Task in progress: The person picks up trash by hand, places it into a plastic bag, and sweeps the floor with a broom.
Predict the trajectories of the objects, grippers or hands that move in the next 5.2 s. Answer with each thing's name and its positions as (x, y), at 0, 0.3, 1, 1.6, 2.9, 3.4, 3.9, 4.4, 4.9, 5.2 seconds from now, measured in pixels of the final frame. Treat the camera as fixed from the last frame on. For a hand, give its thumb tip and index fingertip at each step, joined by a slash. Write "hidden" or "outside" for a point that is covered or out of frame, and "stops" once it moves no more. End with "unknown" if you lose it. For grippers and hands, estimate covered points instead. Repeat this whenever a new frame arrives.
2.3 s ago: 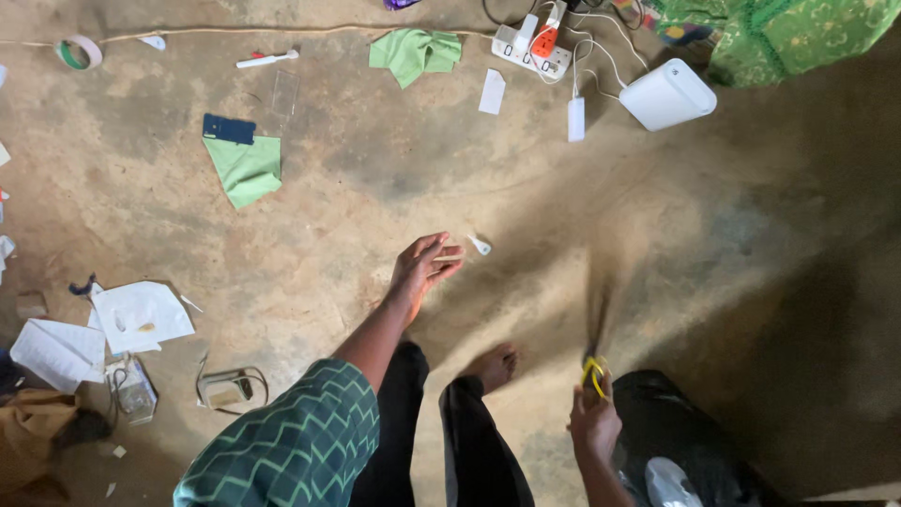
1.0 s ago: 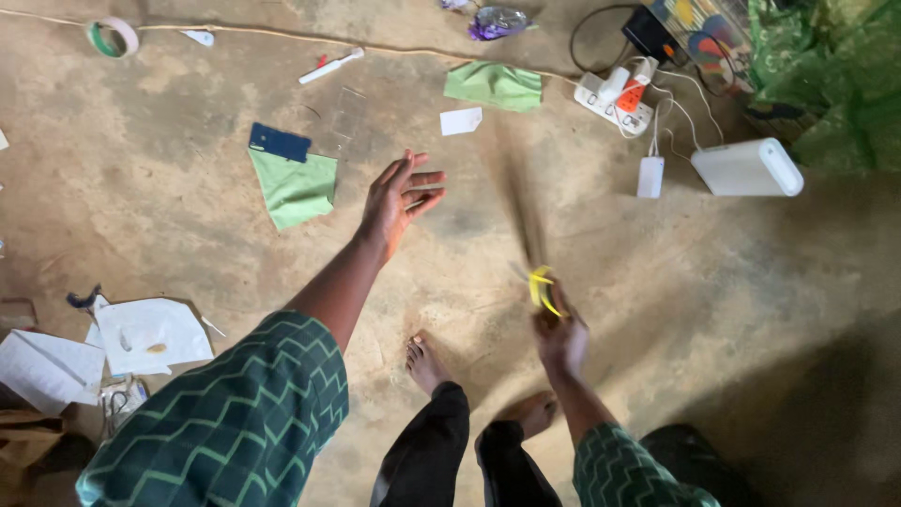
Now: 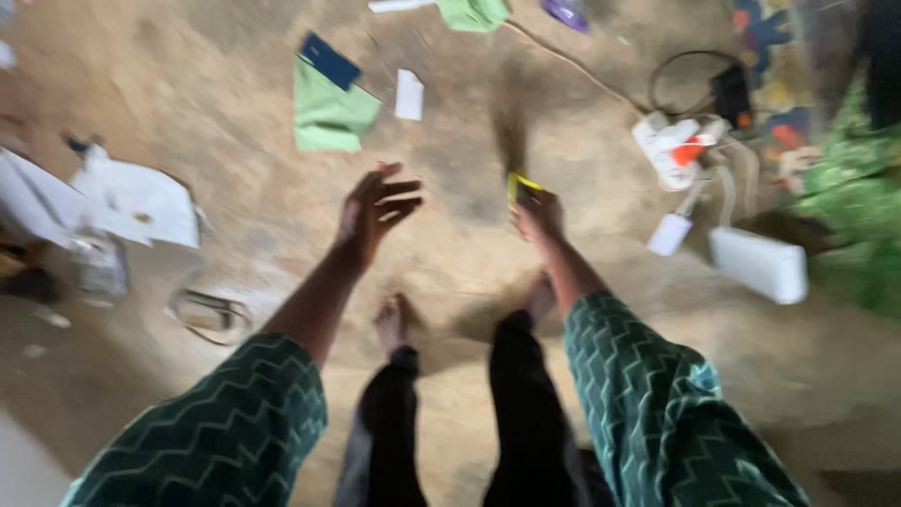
straw broom with yellow tie: (514, 152) (508, 195) (468, 237) (445, 217) (595, 145) (608, 71) (638, 79) outside outside outside
left hand: (380, 178)/(401, 174) (406, 218)/(427, 211) (323, 307)/(349, 287) (310, 386)/(333, 359) (433, 43)/(457, 55) outside/(455, 16) outside outside outside outside
right hand: (516, 210)/(522, 217) (540, 288)/(548, 243) (545, 290)/(525, 277) (492, 259)/(491, 238) (600, 167)/(599, 169) (605, 152)/(610, 149) (600, 111)/(597, 121) (593, 28)/(594, 39) (640, 32)/(640, 44) outside

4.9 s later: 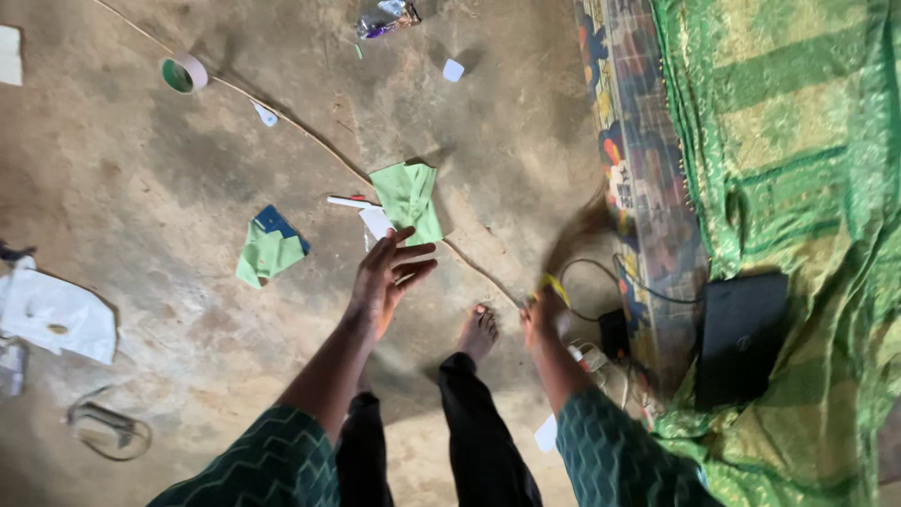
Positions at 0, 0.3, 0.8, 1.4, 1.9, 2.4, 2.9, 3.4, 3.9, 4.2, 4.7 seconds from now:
straw broom with yellow tie: (566, 256) (548, 194) (506, 216) (412, 258) (444, 346) (277, 279) (348, 241) (342, 387) (268, 362) (301, 326) (279, 444)
triangular light green cloth: (266, 255) (266, 255) (266, 255) (266, 255) (266, 255) (266, 255) (266, 255) (231, 208) (191, 138) stops
crumpled light green cloth: (408, 200) (408, 200) (408, 200) (402, 195) (259, 83) stops
white paper card: (376, 221) (376, 221) (376, 221) (376, 221) (376, 221) (178, 105) (202, 83) stops
left hand: (388, 234)/(413, 230) (365, 244)/(391, 238) (321, 259)/(354, 248) (264, 328)/(301, 306) (210, 362)/(252, 332) (151, 382)/(198, 348) (127, 431)/(174, 396) (120, 437)/(167, 397) (150, 488)/(190, 444) outside/(174, 467) outside
right hand: (539, 282)/(538, 291) (522, 224)/(527, 240) (491, 249)/(494, 263) (433, 287)/(436, 292) (418, 375)/(419, 376) (317, 340)/(323, 321) (402, 260)/(396, 239) (393, 370)/(402, 362) (317, 407)/(334, 395) (333, 312)/(350, 306) (303, 413)/(309, 403)

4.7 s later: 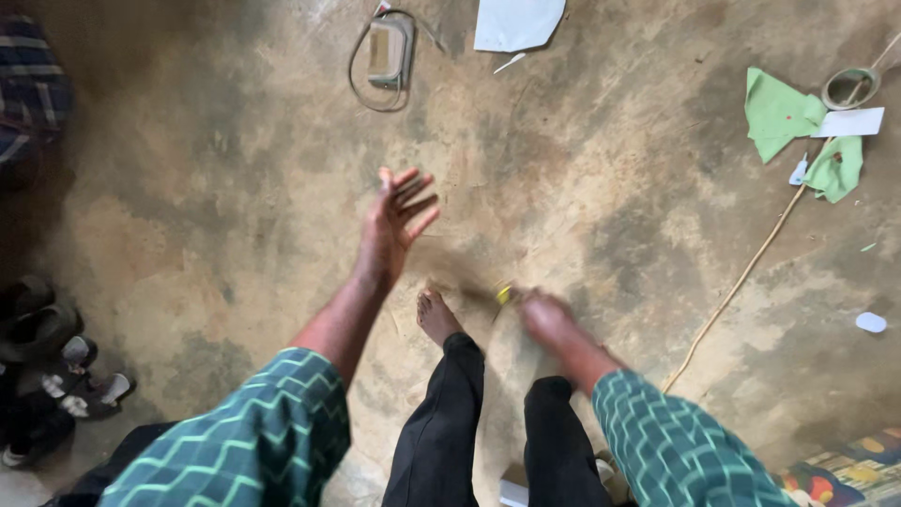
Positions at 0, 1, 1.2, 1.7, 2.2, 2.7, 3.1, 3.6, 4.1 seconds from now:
straw broom with yellow tie: (472, 279) (582, 104) (571, 65) outside outside (415, 13) (357, 135) (352, 150) (445, 50)
small beige purse with strap: (389, 52) (389, 52) (389, 52) (389, 52) (385, 39) (277, 62) (221, 148) (250, 120) (262, 80)
white printed plastic bag: (517, 23) outside outside outside outside outside outside outside outside
left hand: (380, 176)/(412, 171) (201, 221)/(252, 211) (257, 192)/(292, 185) (421, 109)/(413, 104) (401, 79)/(397, 78) (307, 75)/(325, 92) (243, 137)/(264, 147) (255, 137)/(269, 133) (259, 107)/(271, 103)
right hand: (529, 304)/(532, 301) (579, 176)/(593, 177) (564, 156)/(569, 169) (494, 84)/(516, 62) (506, 78)/(524, 50) (457, 105)/(469, 67) (413, 149)/(422, 148) (395, 151)/(413, 150) (468, 118)/(485, 112)

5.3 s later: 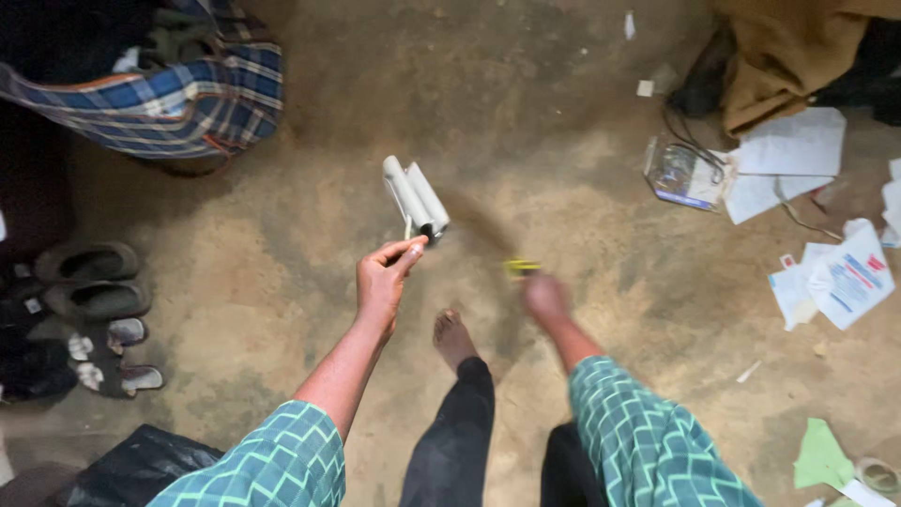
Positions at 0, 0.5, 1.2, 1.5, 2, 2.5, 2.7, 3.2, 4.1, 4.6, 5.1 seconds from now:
straw broom with yellow tie: (496, 239) (438, 220) (610, 182) (446, 99) (603, 146) (677, 189) (570, 196) (729, 273) (728, 354) (682, 373) (682, 373)
small beige purse with strap: (415, 197) (373, 219) (418, 130) (446, 85) (488, 49) (513, 74) (511, 93) (481, 153) outside outside outside
left hand: (416, 249)/(419, 239) (391, 236)/(395, 228) (423, 160)/(426, 153) (446, 115)/(449, 111) (494, 83)/(499, 80) (517, 106)/(523, 105) (511, 134)/(517, 129) (491, 205)/(501, 197) outside outside outside
right hand: (524, 275)/(529, 284) (473, 248)/(482, 253) (585, 175)/(586, 192) (486, 106)/(493, 113) (608, 97)/(600, 100) (620, 139)/(624, 140) (534, 199)/(536, 197) (776, 308)/(777, 319) outside outside outside

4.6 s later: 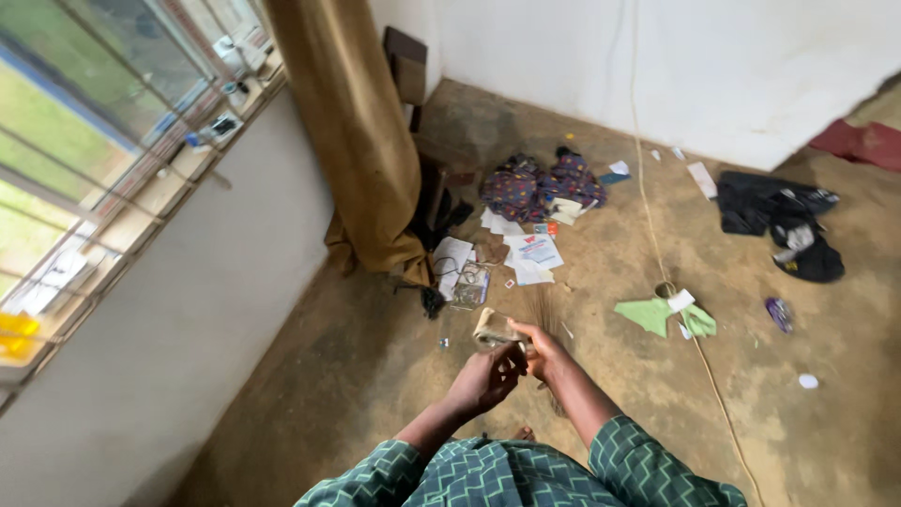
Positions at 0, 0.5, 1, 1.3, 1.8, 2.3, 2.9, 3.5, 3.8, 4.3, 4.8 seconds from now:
small beige purse with strap: (497, 330) (555, 340) outside outside outside outside outside outside outside outside outside
left hand: (512, 373)/(517, 362) (468, 384)/(469, 379) (450, 449)/(452, 441) outside outside outside outside outside outside outside outside
right hand: (512, 323)/(509, 327) (567, 357)/(574, 351) outside outside outside outside outside outside outside outside outside

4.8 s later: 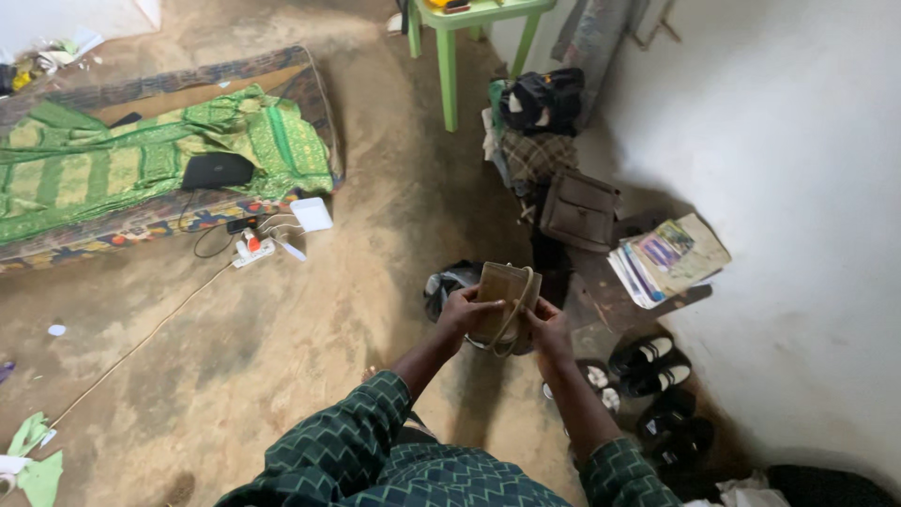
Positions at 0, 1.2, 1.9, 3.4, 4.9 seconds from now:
small beige purse with strap: (504, 304) (360, 107) (413, 22) outside hidden
left hand: (500, 303)/(501, 290) (341, 88)/(348, 91) (398, 5)/(406, 4) outside outside
right hand: (519, 303)/(517, 296) (380, 111)/(378, 115) (429, 28)/(430, 30) outside (500, 19)/(510, 45)

